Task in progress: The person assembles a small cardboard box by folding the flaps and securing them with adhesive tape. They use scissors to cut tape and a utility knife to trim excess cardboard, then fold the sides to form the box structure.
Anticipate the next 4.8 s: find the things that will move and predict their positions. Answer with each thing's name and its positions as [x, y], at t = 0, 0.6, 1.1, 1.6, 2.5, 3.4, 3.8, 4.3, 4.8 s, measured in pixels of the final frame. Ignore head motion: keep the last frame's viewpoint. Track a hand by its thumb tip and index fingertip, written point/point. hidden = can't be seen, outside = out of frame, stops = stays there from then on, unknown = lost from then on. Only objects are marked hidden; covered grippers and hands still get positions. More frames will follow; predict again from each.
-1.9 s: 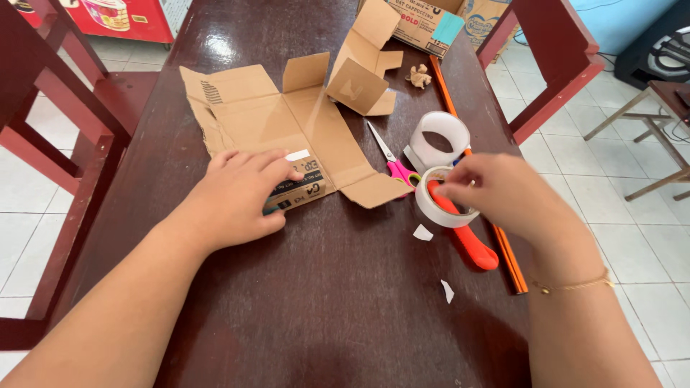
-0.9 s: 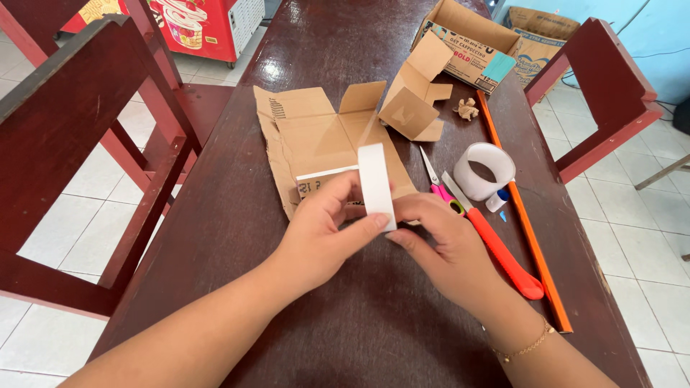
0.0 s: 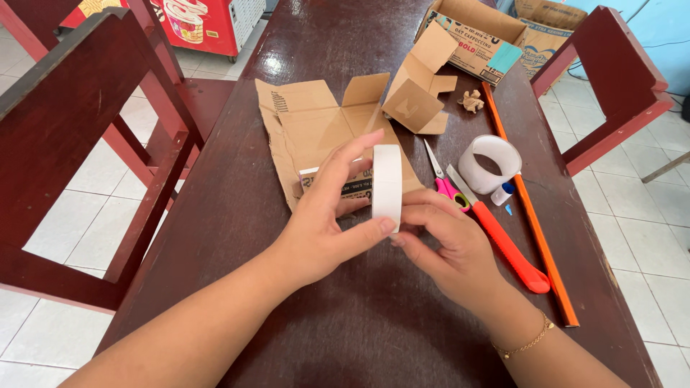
white double-sided tape roll: [386, 189] [394, 227] [405, 196] [387, 193] [375, 186] [400, 218] [407, 237] [396, 215] [397, 219]
pink-handled scissors: [441, 180] [441, 180] [441, 180] [441, 180] [441, 180] [441, 180] [441, 180] [441, 180] [455, 181]
left hand: [388, 226]/[373, 137] [379, 217]/[402, 188] [410, 250]/[396, 154] [397, 231]/[395, 158] [383, 236]/[404, 175] [406, 267]/[405, 175] [416, 264]/[425, 194] [402, 226]/[405, 175] [402, 228]/[406, 174]
right hand: [400, 238]/[392, 224] [429, 241]/[427, 186] [395, 238]/[415, 179] [400, 241]/[411, 191] [415, 221]/[422, 206] [432, 221]/[441, 217] [443, 212]/[450, 203] [472, 201]/[470, 192] [455, 205]/[458, 202]

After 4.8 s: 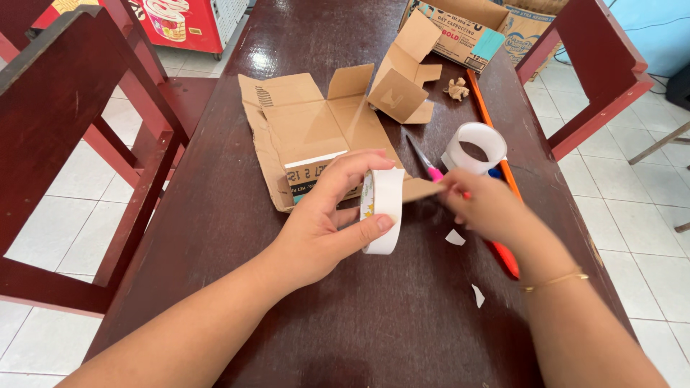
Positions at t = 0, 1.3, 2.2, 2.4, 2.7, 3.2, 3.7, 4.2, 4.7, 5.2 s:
white double-sided tape roll: [381, 212] [377, 219] [381, 222] [392, 242] [388, 241] [402, 274] [406, 275] stops
pink-handled scissors: [432, 171] [487, 219] [519, 190] [492, 158] [469, 170] [460, 167] [470, 156] [518, 206] [493, 260] [491, 255]
left hand: [386, 222]/[388, 167] [381, 228]/[391, 178] [387, 227]/[395, 176] [401, 249]/[415, 197] [401, 244]/[409, 192] [407, 261]/[411, 190] [414, 261]/[402, 199] [417, 284]/[423, 201] [420, 287]/[413, 195] [422, 290]/[417, 196]
right hand: [444, 196]/[447, 193] [531, 245]/[495, 213] [518, 219]/[493, 176] [448, 195]/[465, 155] [422, 203]/[439, 177] [427, 201]/[439, 176] [438, 194]/[448, 167] [519, 246]/[497, 193] [531, 307]/[493, 266] [527, 295]/[486, 265]

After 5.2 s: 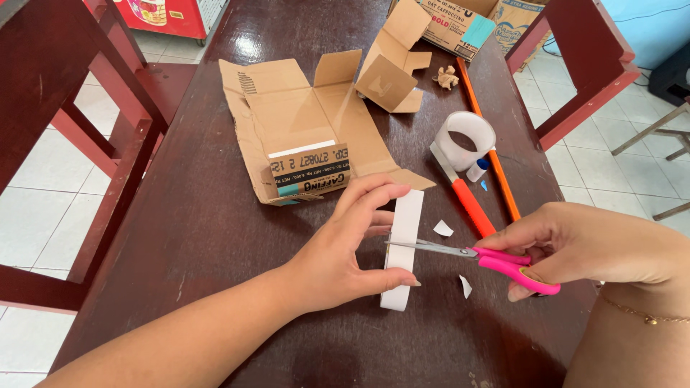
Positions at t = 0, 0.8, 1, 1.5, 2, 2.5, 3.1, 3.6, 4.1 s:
white double-sided tape roll: [398, 268] [399, 270] [398, 267] [376, 260] [366, 271] stops
pink-handled scissors: [481, 255] [480, 256] [495, 241] [409, 195] [434, 159] [359, 215] stops
white tape strip: hidden [406, 207] [399, 200] [373, 169] [350, 161] [317, 143] [326, 151] [322, 150] [321, 149]
left hand: [408, 286]/[405, 189] [411, 287]/[406, 187] [411, 281]/[399, 176] [383, 224]/[365, 156] [333, 173]/[336, 137] [312, 161]/[300, 117] stops
right hand: [513, 289]/[473, 259] [515, 282]/[480, 263] [516, 285]/[483, 239] [395, 229]/[397, 198] [426, 203]/[415, 159] [361, 263]/[346, 224] [356, 254]/[344, 224] [358, 254]/[348, 228] [356, 253]/[349, 231]

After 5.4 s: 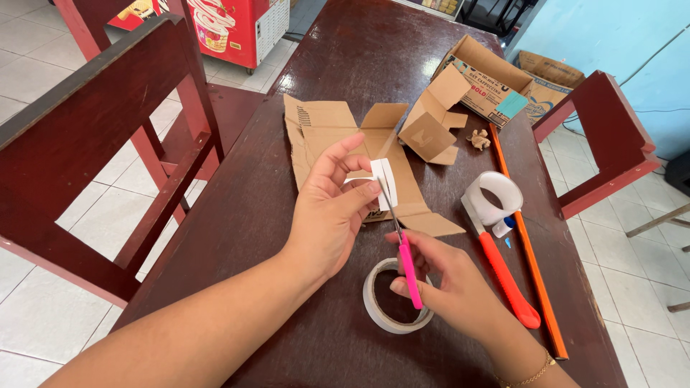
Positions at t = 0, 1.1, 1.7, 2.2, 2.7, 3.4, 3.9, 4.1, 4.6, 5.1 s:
pink-handled scissors: [402, 239] [455, 268] [460, 250] [461, 244] stops
white tape strip: [378, 185] [398, 194] [347, 137] [381, 186] [400, 216] [357, 160] [354, 160] [354, 161] [355, 161] [360, 168]
white tape strip: [390, 182] [395, 169] [376, 143] [427, 180] [443, 202] [371, 220] [363, 217] stops
left hand: [373, 185]/[361, 139] [385, 192]/[391, 191] [339, 141]/[351, 133] [375, 187]/[398, 165] [398, 212]/[417, 184] [351, 162]/[364, 188] [352, 160]/[366, 182] [352, 160]/[365, 186] [350, 160]/[362, 187] [356, 169]/[364, 192]
right hand: [393, 287]/[391, 242] [523, 306]/[414, 301] [464, 266]/[477, 266] [452, 217]/[440, 211] [449, 220]/[443, 220] [393, 221]/[394, 215] [380, 220]/[383, 215] [379, 218]/[384, 214] [377, 220]/[383, 216] [372, 219]/[386, 217]

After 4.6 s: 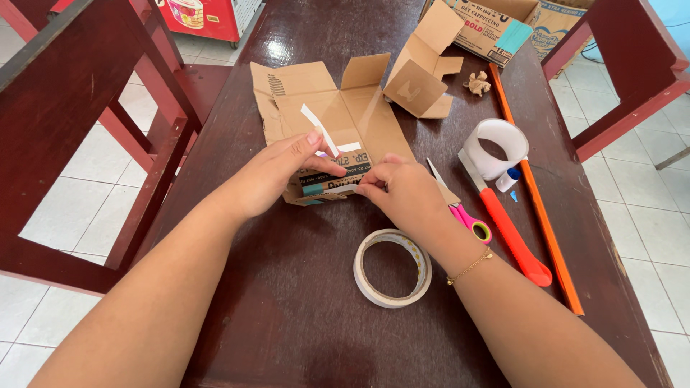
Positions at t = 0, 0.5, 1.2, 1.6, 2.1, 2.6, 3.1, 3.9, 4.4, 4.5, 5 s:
white tape strip: [320, 129] [327, 136] [340, 145] [340, 145] [340, 147] [335, 141] [348, 151] stops
white tape strip: [341, 189] [338, 190] [342, 188] [343, 188] [343, 188] [354, 181] stops
left hand: [311, 129]/[336, 158] [320, 139]/[339, 162] [328, 149]/[343, 156] [330, 150]/[343, 160] [330, 150]/[344, 161] [324, 145]/[342, 166] [337, 157]/[361, 165] [335, 149]/[364, 159] [336, 150]/[365, 161] [336, 151]/[367, 159] [339, 151]/[365, 169]
right hand: [359, 191]/[366, 187] [354, 191]/[368, 187] [346, 190]/[373, 191] [336, 194]/[375, 159] [357, 185]/[372, 163] [344, 226]/[331, 211] [349, 192]/[362, 192] stops

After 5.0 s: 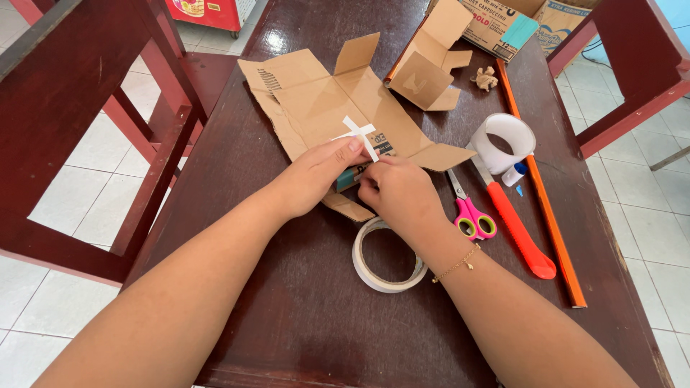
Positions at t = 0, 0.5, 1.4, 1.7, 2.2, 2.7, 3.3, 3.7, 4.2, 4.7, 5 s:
white double-sided tape roll: [390, 254] [390, 254] [487, 215] stops
right hand: [365, 185]/[369, 184] [361, 185]/[369, 184] [452, 190]/[447, 181] [364, 186]/[371, 178] [361, 190]/[367, 184] [360, 192]/[366, 188] [364, 182]/[367, 176] [362, 184]/[367, 182] [359, 181]/[364, 177] [362, 179]/[366, 180] [365, 182]/[365, 180]

